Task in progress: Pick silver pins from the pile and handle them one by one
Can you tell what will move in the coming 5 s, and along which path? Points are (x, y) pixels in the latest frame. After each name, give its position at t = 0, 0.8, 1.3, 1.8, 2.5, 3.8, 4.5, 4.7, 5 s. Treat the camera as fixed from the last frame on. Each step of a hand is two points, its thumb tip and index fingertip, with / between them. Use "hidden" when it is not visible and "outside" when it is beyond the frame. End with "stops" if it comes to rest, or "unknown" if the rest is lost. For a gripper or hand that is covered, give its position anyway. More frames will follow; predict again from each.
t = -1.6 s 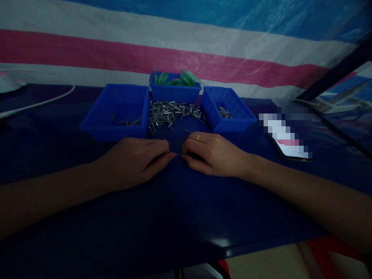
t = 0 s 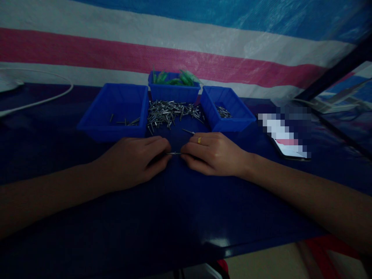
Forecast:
left hand: (168, 156)/(165, 157) (170, 155)/(161, 163) (171, 157)/(161, 164) (170, 157)/(160, 164) (169, 159)/(160, 165) (168, 159)/(163, 165) (170, 156)/(162, 162) (171, 156)/(160, 165) (171, 155)/(163, 162)

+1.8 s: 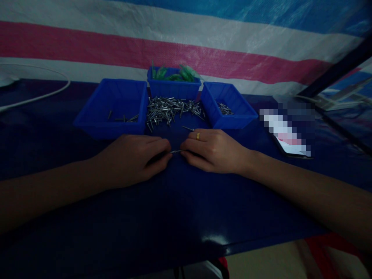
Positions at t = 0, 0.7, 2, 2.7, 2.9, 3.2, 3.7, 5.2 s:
left hand: (170, 155)/(160, 162) (169, 157)/(160, 162) (168, 157)/(162, 162) (169, 153)/(161, 160) (170, 154)/(159, 162) (170, 152)/(162, 159) (170, 160)/(177, 157) (165, 151)/(161, 156)

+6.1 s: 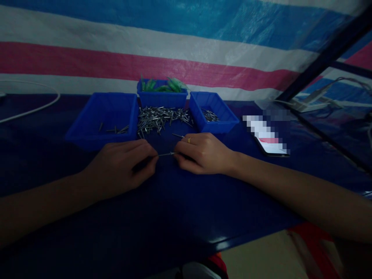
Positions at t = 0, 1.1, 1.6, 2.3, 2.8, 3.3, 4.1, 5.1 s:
silver pin: (166, 154) (163, 153) (170, 144) hidden hidden hidden hidden hidden
silver pin: (179, 136) (179, 136) (179, 136) (178, 135) (173, 143) (167, 151) (167, 156) (167, 161)
right hand: (176, 156)/(179, 157) (172, 158)/(179, 158) (180, 146)/(183, 147) (181, 144)/(179, 141) (172, 164)/(166, 164) (171, 155)/(175, 153) (176, 157)/(183, 158) (173, 164)/(180, 162)

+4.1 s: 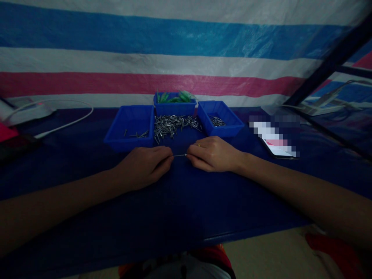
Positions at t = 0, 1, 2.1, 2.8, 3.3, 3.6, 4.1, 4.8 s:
silver pin: (180, 156) (181, 160) (180, 158) (181, 165) (183, 169) (179, 162) (181, 155) (181, 159)
left hand: (172, 158)/(169, 164) (175, 161)/(172, 164) (173, 159)/(175, 160) (176, 168)/(180, 165) (177, 168)/(180, 165) (174, 162)/(172, 164) (173, 159)/(173, 160) (174, 161)/(177, 160)
right hand: (188, 157)/(194, 159) (186, 163)/(192, 162) (187, 161)/(189, 160) (185, 168)/(185, 167) (182, 168)/(188, 168) (182, 168)/(187, 166) (186, 157)/(190, 159) (186, 162)/(190, 160)

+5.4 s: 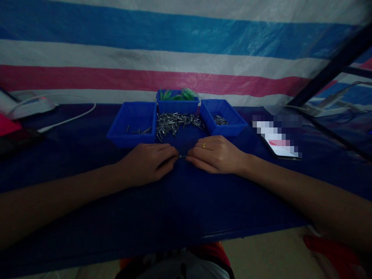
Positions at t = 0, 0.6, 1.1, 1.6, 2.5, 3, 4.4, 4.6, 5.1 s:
silver pin: (182, 157) (181, 154) (182, 155) (181, 153) (184, 138) hidden hidden hidden hidden
left hand: (176, 158)/(175, 161) (175, 157)/(173, 160) (176, 156)/(176, 156) (175, 155)/(174, 157) (176, 155)/(168, 160) (175, 156)/(169, 161) (176, 156)/(166, 164) stops
right hand: (187, 160)/(192, 158) (187, 155)/(193, 154) (186, 160)/(192, 157) (186, 156)/(192, 156) (189, 149)/(189, 149) (201, 123)/(200, 99) (182, 151)/(172, 134) (181, 154)/(173, 140) (183, 154)/(177, 139)

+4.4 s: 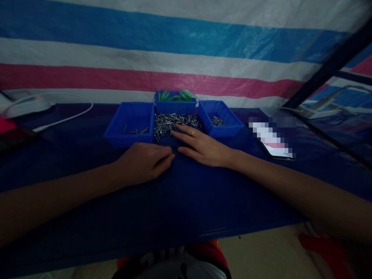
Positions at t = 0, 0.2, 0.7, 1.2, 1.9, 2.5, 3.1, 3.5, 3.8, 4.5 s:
silver pin: hidden hidden hidden hidden (185, 138) (179, 153) (178, 152) (177, 154) (174, 158) (172, 163)
left hand: (174, 156)/(164, 164) (173, 156)/(164, 164) (173, 157)/(163, 165) (173, 156)/(164, 164) (173, 157)/(164, 165) (173, 158)/(171, 156) (173, 156)/(169, 160) (174, 156)/(174, 153) (174, 161)/(177, 157) (174, 163)/(173, 165)
right hand: (179, 151)/(170, 134) (178, 154)/(170, 140) (180, 154)/(174, 139) (180, 154)/(174, 139) (185, 148)/(183, 144) (184, 156)/(177, 154) (183, 155)/(183, 153) (183, 158)/(184, 157) (180, 161)/(180, 161) (181, 165)/(178, 159)

